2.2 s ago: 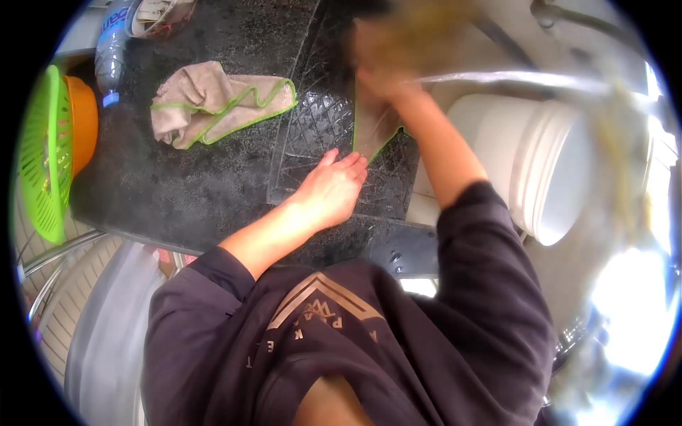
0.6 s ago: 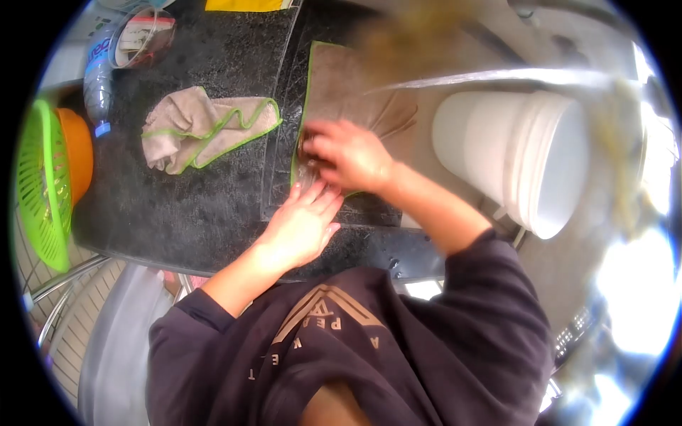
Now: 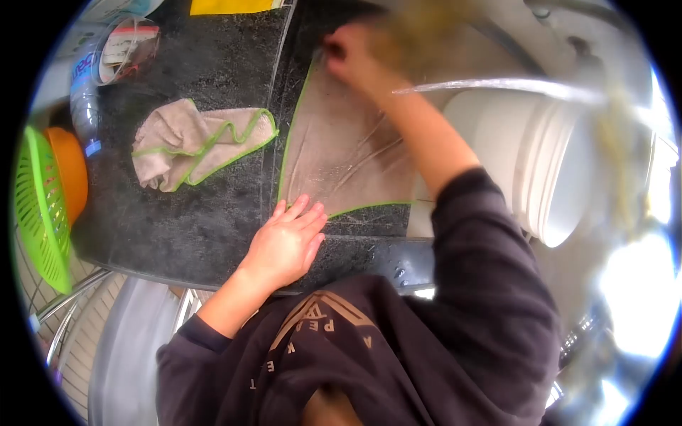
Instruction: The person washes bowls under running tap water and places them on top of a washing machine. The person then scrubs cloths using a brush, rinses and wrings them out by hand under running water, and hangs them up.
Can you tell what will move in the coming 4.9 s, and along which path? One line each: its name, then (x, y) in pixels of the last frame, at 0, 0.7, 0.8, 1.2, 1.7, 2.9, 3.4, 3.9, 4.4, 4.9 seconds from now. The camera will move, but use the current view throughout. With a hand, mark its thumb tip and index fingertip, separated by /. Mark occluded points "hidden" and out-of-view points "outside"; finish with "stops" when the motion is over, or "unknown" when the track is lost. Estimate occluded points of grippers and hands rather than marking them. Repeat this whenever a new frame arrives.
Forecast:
beige cloth with green trim: (343, 144) (353, 134) (351, 137) (345, 119) (330, 150) (331, 137) (331, 131) (471, 161) (381, 137) (356, 108)
brown scrub brush: (330, 51) (384, 77) (390, 102) (313, 151) (316, 122) (361, 76) (373, 84) (517, 132) (348, 67) hidden
left hand: (318, 238)/(323, 219) (323, 228)/(326, 209) (346, 225)/(347, 204) (334, 237)/(339, 210) (322, 236)/(328, 217) (343, 234)/(344, 219) (336, 213)/(340, 204) (438, 233)/(456, 214) (341, 199)/(348, 175) (316, 206)/(325, 183)
right hand: (330, 56)/(328, 43) (373, 71)/(376, 49) (374, 92)/(374, 66) (314, 159)/(304, 134) (312, 130)/(306, 107) (355, 89)/(358, 62) (363, 69)/(377, 58) (518, 69)/(522, 43) (338, 79)/(343, 46) (354, 48)/(357, 29)

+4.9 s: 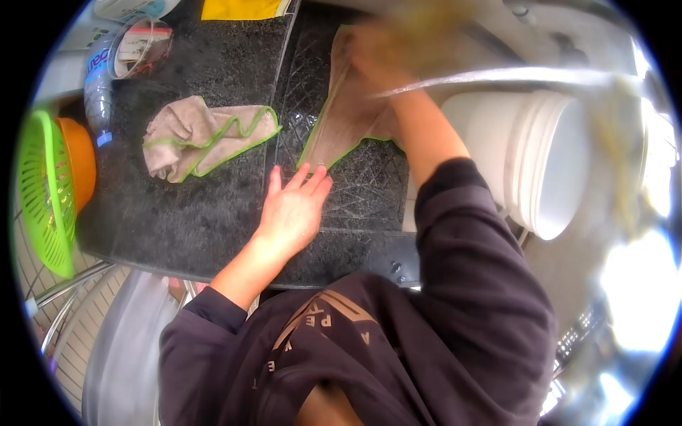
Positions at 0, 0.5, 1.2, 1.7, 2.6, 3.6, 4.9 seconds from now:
beige cloth with green trim: (352, 109) (348, 111) (357, 106) (339, 146) (348, 123) (451, 98) (384, 116)
brown scrub brush: hidden hidden (341, 54) (335, 115) (334, 179) (489, 271) (489, 271)
left hand: (314, 199)/(323, 178) (307, 201)/(317, 186) (371, 159)/(378, 146) (313, 215)/(333, 200) (310, 210)/(315, 205) (470, 72)/(474, 65) (365, 121)/(359, 119)
right hand: (350, 54)/(353, 37) (339, 35)/(349, 16) (337, 65)/(338, 42) (328, 124)/(318, 101) (332, 180)/(320, 153) (464, 253)/(497, 237) (378, 169)/(372, 150)

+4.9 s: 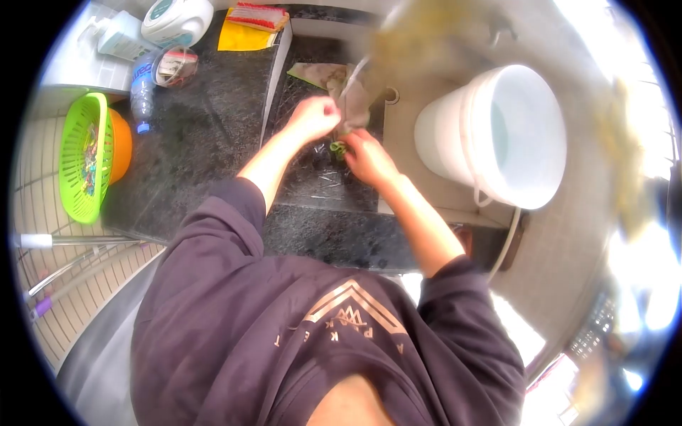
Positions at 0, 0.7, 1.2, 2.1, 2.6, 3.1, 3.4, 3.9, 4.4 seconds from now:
beige cloth with green trim: (350, 112) (339, 78) (352, 102) (342, 109) (334, 107) (334, 113) (340, 125) (333, 104) (347, 86)
beige cloth with green trim: (325, 79) (325, 79) (362, 90) (327, 90) (302, 74) (304, 77) (317, 90) (316, 67) (344, 69)
left hand: (335, 117)/(331, 117) (327, 59)/(347, 65) (353, 71)/(355, 60) (340, 143)/(320, 103) (347, 133)/(323, 96) (348, 131)/(325, 92) (349, 135)/(329, 95) (348, 121)/(329, 87) (353, 106)/(339, 94)
right hand: (347, 154)/(342, 139) (342, 86)/(341, 74) (342, 147)/(336, 122) (337, 77)/(355, 64) (323, 70)/(331, 62) (320, 72)/(331, 74) (326, 91)/(334, 95) (321, 74)/(328, 75) (348, 65)/(341, 52)

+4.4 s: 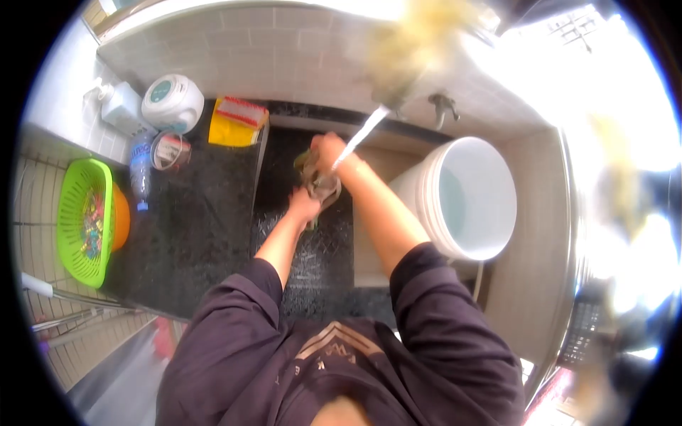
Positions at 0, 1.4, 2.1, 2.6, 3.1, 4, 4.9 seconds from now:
beige cloth with green trim: (320, 179) (333, 158) (362, 192) (341, 229) (332, 251) hidden hidden
beige cloth with green trim: (320, 179) (327, 154) (357, 182) (342, 219) (338, 235) hidden hidden
left hand: (325, 196)/(312, 184) (306, 147)/(341, 140) (334, 192)/(378, 176) (357, 246)/(354, 240) (327, 276)/(331, 233) (358, 302)/(358, 310) (329, 292)/(336, 292)
right hand: (320, 163)/(314, 150) (403, 116)/(401, 110) (390, 190)/(362, 177) (337, 198)/(349, 194) (322, 260)/(336, 247) (338, 245)/(329, 230) (316, 240)/(314, 230)

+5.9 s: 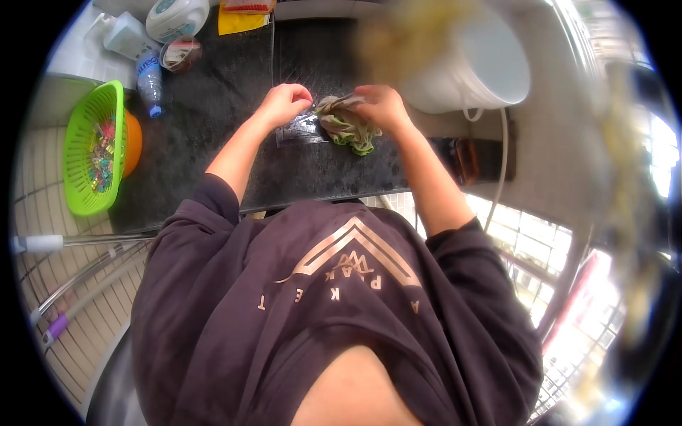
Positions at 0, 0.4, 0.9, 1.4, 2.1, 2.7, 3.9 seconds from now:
beige cloth with green trim: (343, 115) (367, 88) (333, 34) (309, 58) outside outside outside
beige cloth with green trim: (350, 130) (346, 101) (346, 101) (346, 101) (346, 101) (346, 101) (360, 91)
left hand: (308, 103)/(307, 100) (319, 98)/(323, 89) outside (206, 27)/(209, 28) unknown
right hand: (361, 108)/(359, 92) (358, 69)/(346, 51) (420, 49)/(410, 37) (416, 45)/(405, 38) unknown

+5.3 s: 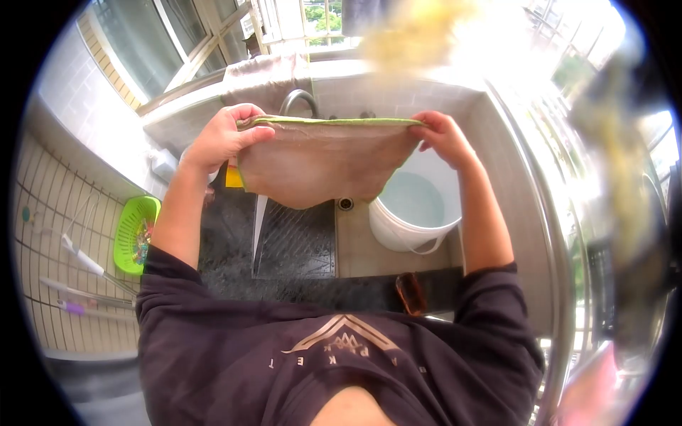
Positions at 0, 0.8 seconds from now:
beige cloth with green trim: (325, 160) (367, 65)
left hand: (272, 129)/(267, 126) (322, 17)/(302, 11)
right hand: (411, 128)/(406, 126) (407, 24)/(420, 10)

